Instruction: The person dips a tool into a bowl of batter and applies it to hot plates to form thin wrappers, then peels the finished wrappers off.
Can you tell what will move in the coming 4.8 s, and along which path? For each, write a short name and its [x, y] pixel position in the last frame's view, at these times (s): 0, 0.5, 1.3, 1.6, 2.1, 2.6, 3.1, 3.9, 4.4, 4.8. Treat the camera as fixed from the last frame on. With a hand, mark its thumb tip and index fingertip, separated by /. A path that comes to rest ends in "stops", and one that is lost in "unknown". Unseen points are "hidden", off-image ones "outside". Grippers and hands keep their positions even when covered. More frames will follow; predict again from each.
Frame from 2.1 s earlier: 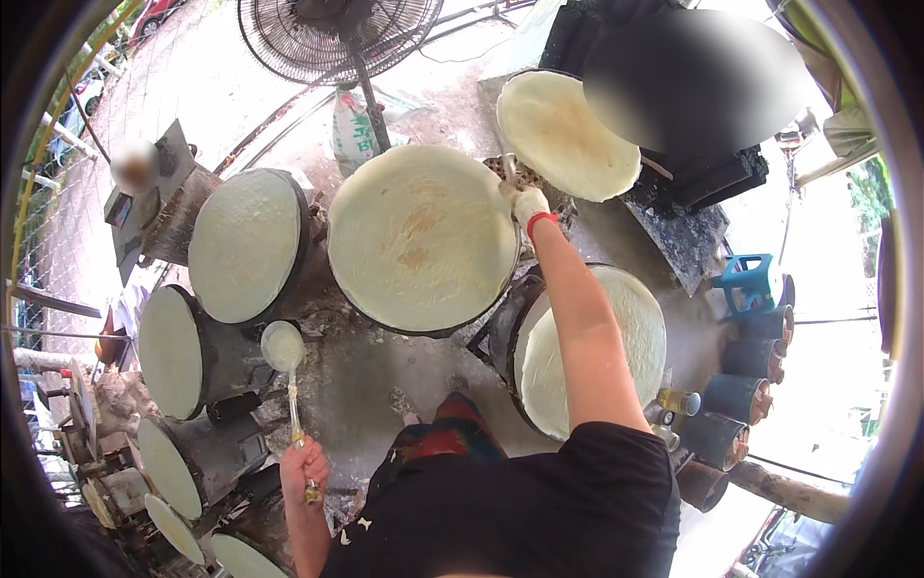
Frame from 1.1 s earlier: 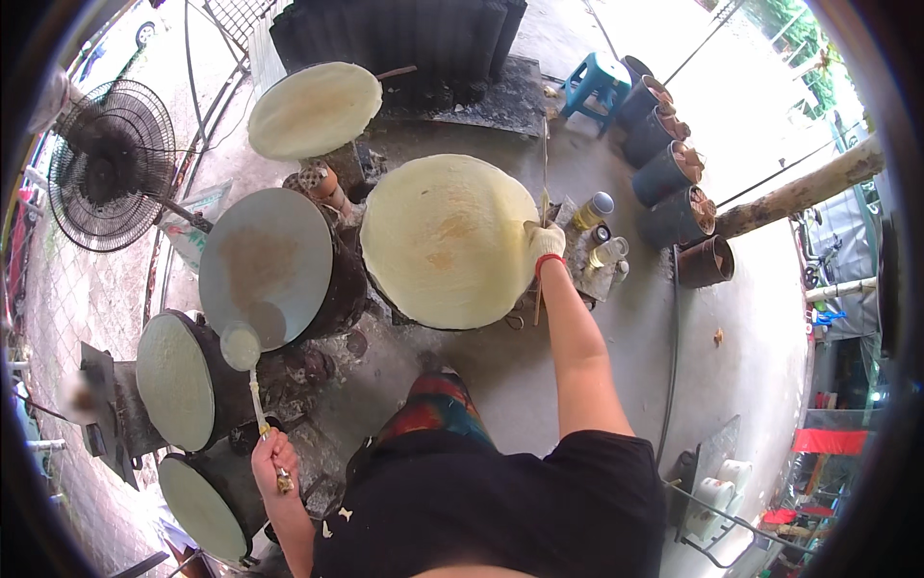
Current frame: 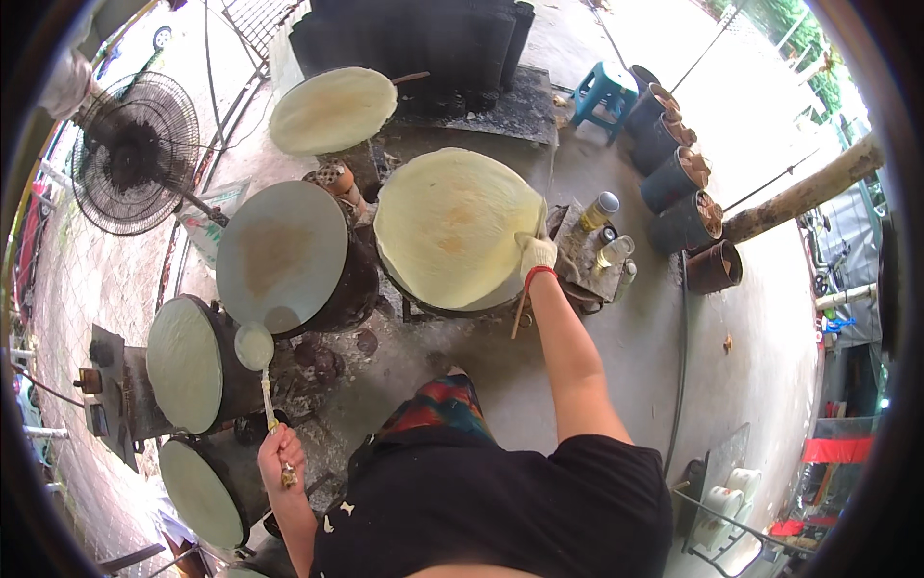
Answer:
long-handled metal ladle: [266, 387] [257, 385] [252, 404] [261, 457] outside [564, 571] outside outside [479, 247] [481, 217]
long wooden-handled spatula: [536, 246] [408, 34] [328, 149] [274, 228] [388, 560] outside outside [453, 480] [514, 268] [539, 258]
thin round wrapper: [458, 228] [405, 145] [334, 110] stops
left hand: [276, 425]/[277, 435] [278, 421]/[280, 424] [281, 432]/[285, 436] [295, 472]/[307, 479] outside/[508, 577] [567, 553]/[569, 550] outside outside [514, 323]/[506, 325] [479, 264]/[472, 259]
right hand: [519, 234]/[522, 234] [419, 73]/[417, 72] [337, 144]/[335, 140] [296, 233]/[282, 215] [397, 545]/[393, 547] outside outside [476, 469]/[461, 467] [535, 285]/[522, 274] [542, 281]/[544, 270]

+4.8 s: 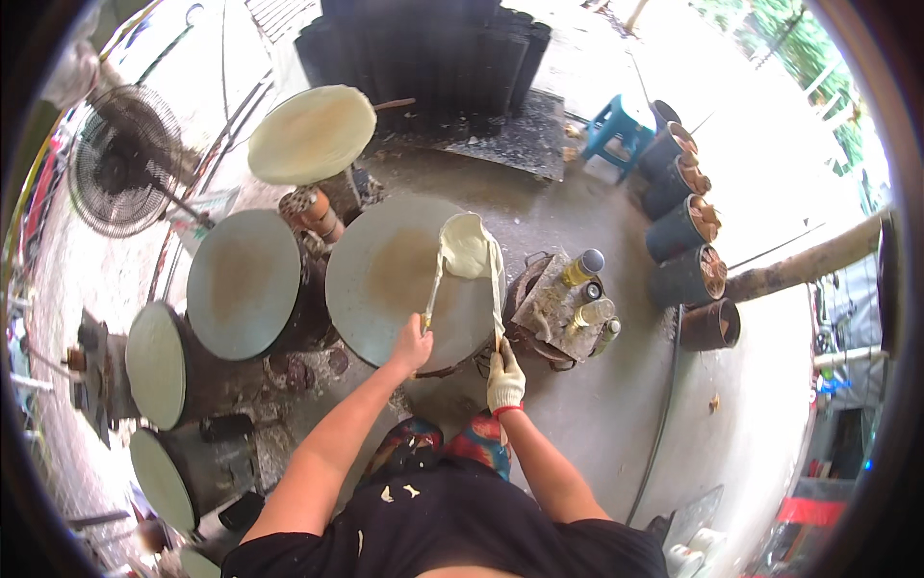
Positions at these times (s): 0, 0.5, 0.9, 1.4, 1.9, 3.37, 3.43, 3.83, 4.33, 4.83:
long-handled metal ladle: [437, 277] [389, 236] [350, 244] [333, 273] [293, 275] [374, 391] [376, 390] [380, 398] [259, 405] [240, 456]
long wooden-handled spatula: [498, 325] [445, 304] [447, 296] [448, 282] [426, 288] [464, 265] [463, 269] [469, 338] [384, 390] [406, 385]
left hand: [428, 328]/[421, 322] [364, 283]/[360, 272] [309, 291]/[320, 264] [291, 331]/[294, 308] [303, 340]/[305, 332] [388, 464]/[373, 450] [389, 463]/[374, 448] [379, 469]/[366, 452] [288, 477]/[284, 462] [269, 514]/[264, 498]
right hand: [496, 351]/[502, 337] [449, 317]/[450, 309] [451, 313]/[453, 305] [445, 304]/[445, 297] [444, 302]/[441, 298] [465, 302]/[459, 303] [473, 278]/[468, 280] [477, 342]/[471, 338] [380, 391]/[377, 390] [397, 388]/[396, 388]

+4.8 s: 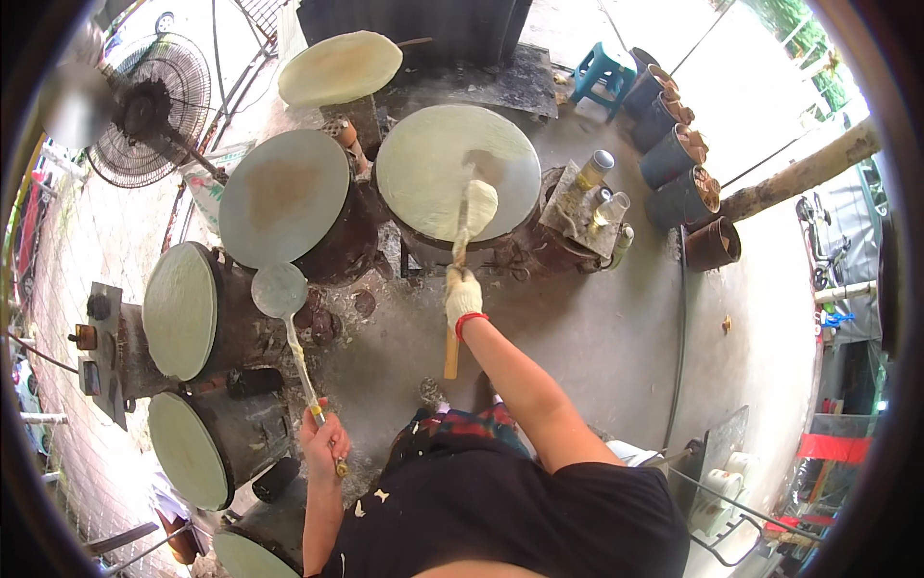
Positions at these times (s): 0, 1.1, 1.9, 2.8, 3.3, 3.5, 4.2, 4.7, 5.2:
long-handled metal ladle: [296, 350] [470, 278] [446, 274] [448, 240] [470, 210] [463, 222] [294, 174] [256, 176] [226, 202]
long wooden-handled spatula: [459, 267] [523, 278] [518, 200] [524, 218] [542, 213] [497, 247] [359, 200] [345, 207] [305, 185]
left hand: [331, 421]/[325, 401] [499, 346]/[495, 334] [455, 325]/[459, 317] [472, 279]/[467, 285] [495, 274]/[492, 280] [473, 265]/[473, 272] [301, 210]/[294, 208] [246, 220]/[245, 212] [215, 243]/[216, 220]
right hand: [452, 268]/[448, 274] [538, 289]/[534, 289] [523, 209]/[518, 203] [537, 223]/[528, 225] [547, 221]/[541, 214] [517, 253]/[508, 245] [364, 217]/[369, 204] [333, 210]/[339, 204] [310, 193]/[314, 191]

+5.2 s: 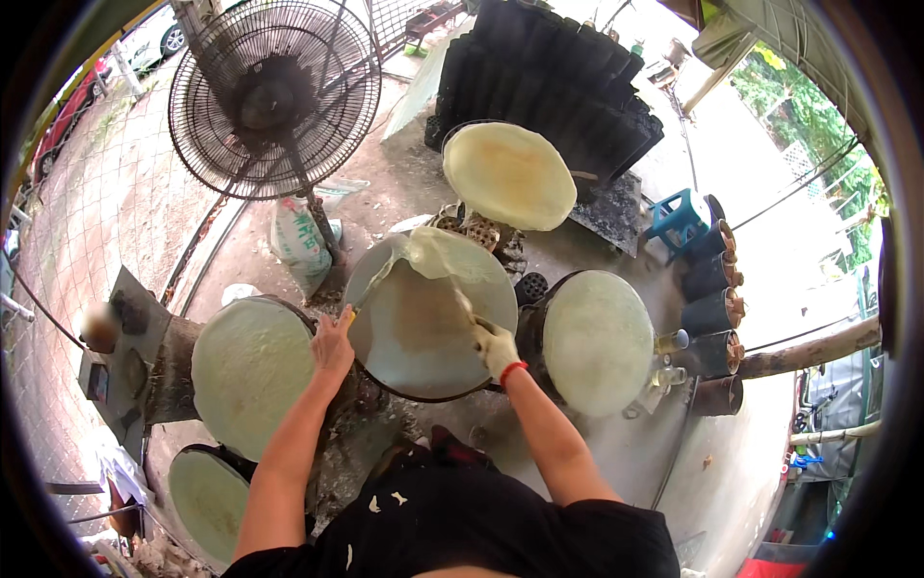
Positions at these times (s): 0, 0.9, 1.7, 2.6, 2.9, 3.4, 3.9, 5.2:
long-handled metal ladle: [368, 289] [313, 330] [372, 386] [418, 428] [395, 450] [309, 502] [327, 518] [417, 455]
long wooden-handled spatula: [468, 311] [437, 320] [483, 318] [484, 338] [497, 392] [407, 425] [458, 398] [502, 334]
left hand: [341, 333]/[349, 305] [342, 386]/[338, 376] [396, 440]/[382, 429] [433, 493]/[420, 479] [406, 510]/[397, 502] [349, 546]/[349, 547] [375, 553]/[369, 547] [439, 508]/[438, 501]
right hand: [476, 326]/[473, 319] [465, 327]/[457, 323] [490, 315]/[487, 319] [489, 343]/[485, 345] [495, 414]/[489, 409] [412, 433]/[413, 428] [456, 412]/[455, 415] [503, 345]/[499, 333]

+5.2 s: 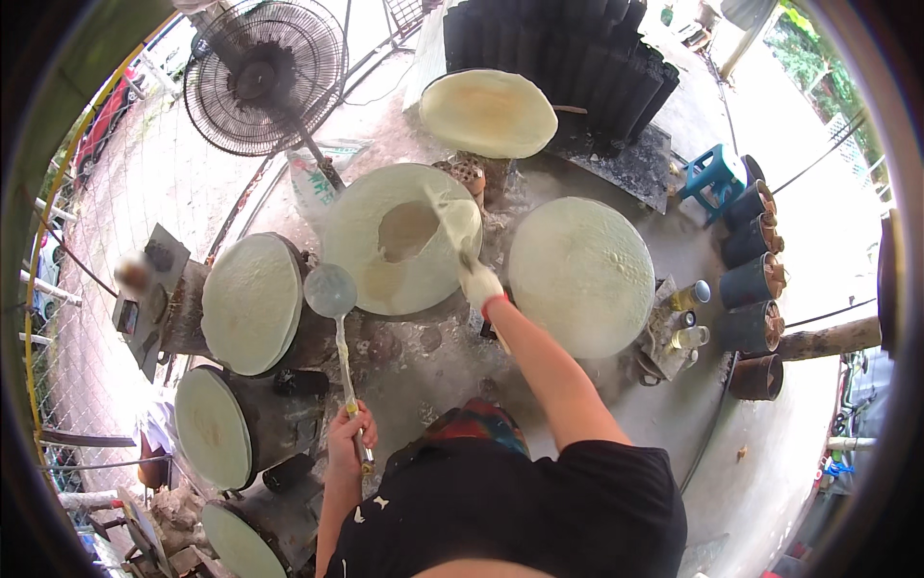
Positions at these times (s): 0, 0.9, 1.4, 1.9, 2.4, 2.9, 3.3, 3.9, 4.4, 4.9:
long-handled metal ladle: [344, 354] [335, 348] [358, 351] [363, 347] [377, 314] [316, 371] [204, 474] [192, 510] [181, 440] [196, 420]
long wooden-handled spatula: [465, 257] [448, 276] [444, 262] [456, 233] [440, 314] [460, 293] [225, 360] [186, 350] [292, 255] [277, 219]
thin round wrapper: [212, 428] [212, 428] [212, 428] [212, 428] [212, 428] [212, 428] [212, 428] [187, 412] [252, 305] [228, 281]
left hand: [359, 415]/[361, 408] [344, 400]/[347, 397] [367, 395]/[371, 392] [381, 379]/[379, 392] [397, 342]/[396, 354] [333, 403]/[336, 419] [228, 488]/[229, 487] [208, 521]/[209, 521] [195, 464]/[196, 459] [211, 443]/[213, 440]
right hand: [463, 266]/[465, 258] [454, 280]/[456, 272] [451, 266]/[450, 259] [461, 255]/[457, 251] [456, 329]/[451, 324] [451, 292]/[448, 299] [236, 374]/[243, 370] [194, 370]/[200, 369] [290, 269]/[304, 260] [265, 243]/[271, 237]

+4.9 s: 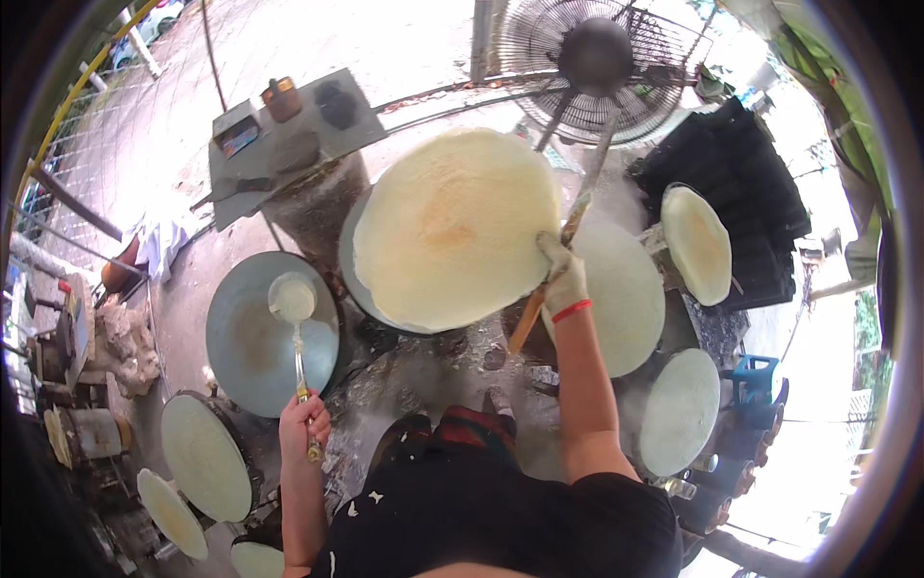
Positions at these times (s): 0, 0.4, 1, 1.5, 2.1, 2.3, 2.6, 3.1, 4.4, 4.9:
long-handled metal ladle: [299, 354] [401, 349] [480, 384] outside outside outside outside outside [454, 230] [398, 206]
long wooden-handled spatula: [570, 227] [765, 187] [675, 252] [421, 406] outside outside outside outside [494, 295] [492, 292]
thin round wrapper: [455, 228] [724, 238] [703, 248] stops
left hand: [310, 395]/[312, 391] [405, 392]/[409, 386] [493, 426]/[496, 426] outside outside outside outside outside [428, 275]/[423, 266] [373, 248]/[370, 236]
right hand: [544, 238]/[541, 230] [750, 209]/[749, 204] [675, 252]/[675, 247] [454, 413]/[433, 402] outside outside outside outside [491, 311]/[495, 302] [476, 298]/[478, 292]

